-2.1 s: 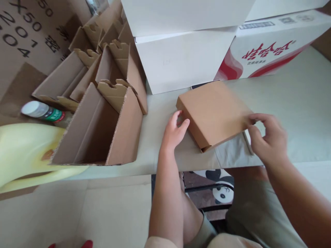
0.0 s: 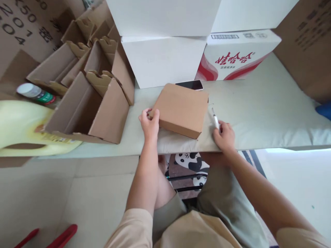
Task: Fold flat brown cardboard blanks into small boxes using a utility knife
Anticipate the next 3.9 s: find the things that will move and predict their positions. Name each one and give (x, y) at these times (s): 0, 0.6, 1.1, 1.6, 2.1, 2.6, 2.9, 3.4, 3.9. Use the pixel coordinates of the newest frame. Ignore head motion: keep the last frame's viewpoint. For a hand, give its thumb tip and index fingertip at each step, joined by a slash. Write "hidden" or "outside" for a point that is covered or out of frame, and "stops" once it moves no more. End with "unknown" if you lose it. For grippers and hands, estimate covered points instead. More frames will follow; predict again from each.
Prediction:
brown cardboard box: (181, 109) (194, 108) (193, 105) (191, 98) (183, 97) (171, 86) (159, 98) (170, 96) (170, 96)
white utility knife: (216, 121) (231, 123) (198, 133) (219, 125) (221, 117) (228, 121) stops
left hand: (157, 110)/(152, 109) (171, 113)/(172, 107) (174, 113)/(174, 109) (172, 110)/(172, 105) (154, 112)/(158, 107) (159, 112)/(164, 113) (146, 116)/(143, 116) (140, 108)/(137, 112) (142, 109)/(140, 114)
right hand: (217, 129)/(216, 123) (227, 125)/(221, 123) (200, 137)/(196, 134) (221, 129)/(217, 125) (225, 122)/(223, 116) (193, 120)/(188, 106) (202, 111)/(197, 102) (188, 117)/(185, 110) (188, 119)/(186, 111)

